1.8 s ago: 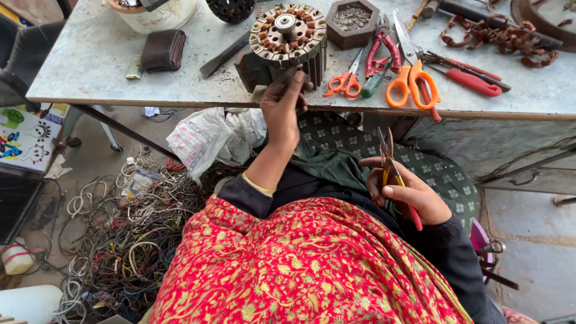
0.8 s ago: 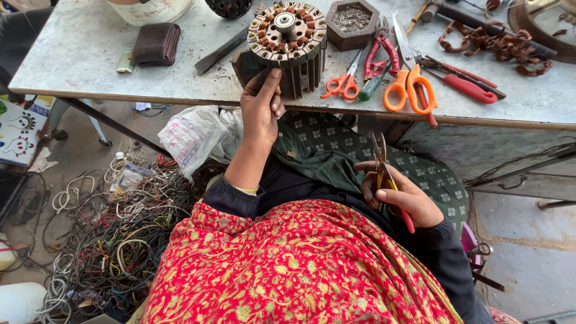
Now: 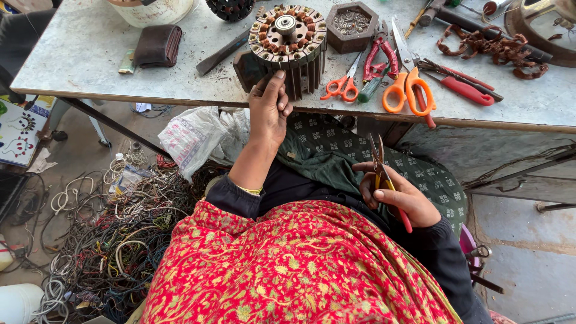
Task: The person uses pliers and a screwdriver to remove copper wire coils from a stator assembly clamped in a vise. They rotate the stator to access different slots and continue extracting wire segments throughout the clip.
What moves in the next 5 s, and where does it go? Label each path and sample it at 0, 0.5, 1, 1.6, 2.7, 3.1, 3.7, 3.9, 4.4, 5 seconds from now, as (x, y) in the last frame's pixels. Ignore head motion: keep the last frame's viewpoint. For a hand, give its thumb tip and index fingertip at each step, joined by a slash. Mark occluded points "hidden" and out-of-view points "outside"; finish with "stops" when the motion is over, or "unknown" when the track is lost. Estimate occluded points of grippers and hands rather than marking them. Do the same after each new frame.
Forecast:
round stator with copper coils: (287, 33) (287, 33) (287, 33) (288, 33) (285, 34) (282, 30) (284, 33) (287, 32) (245, 4) outside
yellow and red needle-nose pliers: (381, 174) (379, 176) (377, 174) (377, 175) (361, 168) (337, 188) (337, 181) (340, 178) stops
left hand: (280, 75)/(277, 82) (281, 99)/(280, 103) (254, 69)/(252, 54) (263, 47)/(255, 44) (292, 76)/(260, 6) (280, 73)/outside (295, 43)/(281, 20) (293, 37)/(280, 20) outside outside
right hand: (375, 193)/(355, 167) (373, 194)/(354, 167) (371, 194)/(352, 168) (370, 194)/(351, 167) (359, 176)/(346, 176) (342, 208)/(334, 188) (343, 204)/(333, 189) (343, 202)/(332, 187) (345, 201)/(332, 186) (348, 199)/(335, 187)

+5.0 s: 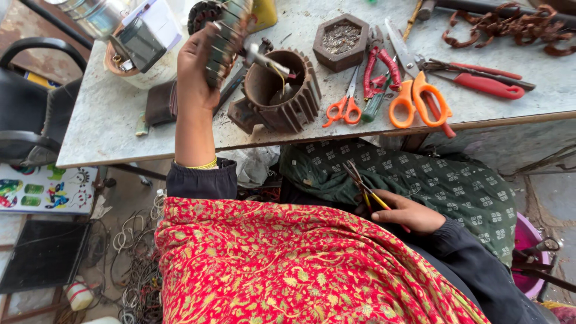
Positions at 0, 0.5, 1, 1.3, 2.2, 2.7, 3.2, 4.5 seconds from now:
round stator with copper coils: (229, 40) (267, 69) (273, 67) (272, 66) (282, 66) (281, 70) (271, 72) (254, 64)
yellow and red needle-nose pliers: (365, 190) (366, 193) (370, 176) (326, 133) (302, 102) (297, 108) (350, 134) (415, 37)
large orange-handled scissors: (415, 80) (415, 80) (415, 80) (415, 80) (415, 80) (415, 80) (415, 80) (406, 69)
left hand: (210, 33)/(222, 36) (264, 61)/(255, 44) (264, 30)/(272, 32) (271, 25)/(283, 25) (277, 22)/(276, 48) (275, 27)/(290, 34) (269, 38)/(287, 31) (249, 73)/(259, 56)
right hand: (374, 216)/(359, 201) (378, 219)/(363, 201) (385, 208)/(369, 187) (358, 170)/(339, 157) (327, 135)/(331, 134) (324, 140)/(320, 136) (367, 156)/(372, 147) (381, 120)/(387, 99)

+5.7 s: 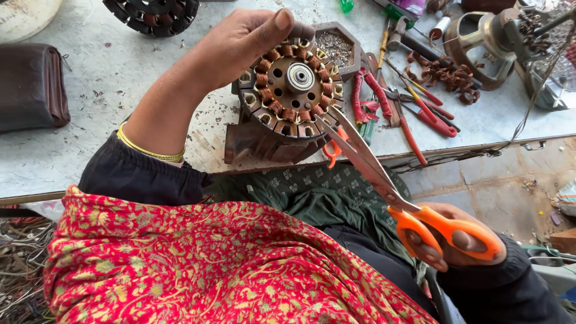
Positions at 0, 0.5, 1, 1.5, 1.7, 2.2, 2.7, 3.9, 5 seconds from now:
round stator with copper coils: (291, 87) (291, 93) (286, 97) (268, 102) (266, 101) (270, 107) stops
large orange-handled scissors: (398, 203) (451, 192) (394, 117) (383, 106) stops
long red-handled wire cutters: (400, 112) (403, 123) (404, 130) (405, 136) (407, 134) (441, 119) (479, 104) (515, 148) (524, 137)
left hand: (285, 25)/(307, 38) (291, 35)/(307, 49) (287, 41)/(303, 51) (269, 40)/(289, 52) (271, 37)/(289, 52) (272, 43)/(290, 57) (272, 44)/(290, 58) (275, 42)/(292, 56) (272, 39)/(291, 54)
right hand: (464, 234)/(416, 236) (472, 234)/(448, 209) (398, 150)/(401, 139) (399, 155)/(411, 135) (399, 155)/(412, 128) (457, 136)/(466, 107) (486, 152)/(485, 145) (532, 168)/(534, 136) (535, 193)/(533, 149)

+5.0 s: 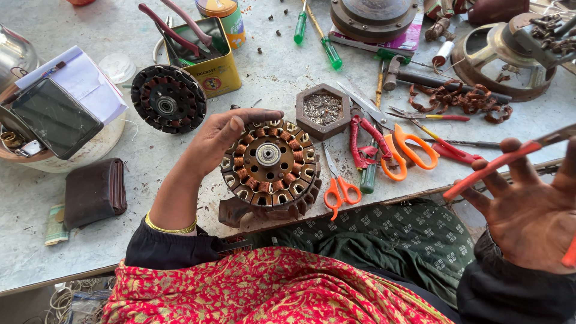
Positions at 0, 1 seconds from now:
long red-handled wire cutters: (531, 148) (451, 270)
left hand: (237, 122)/(272, 118) (181, 82)/(232, 85)
right hand: outside/(568, 156) (450, 303)/(415, 278)

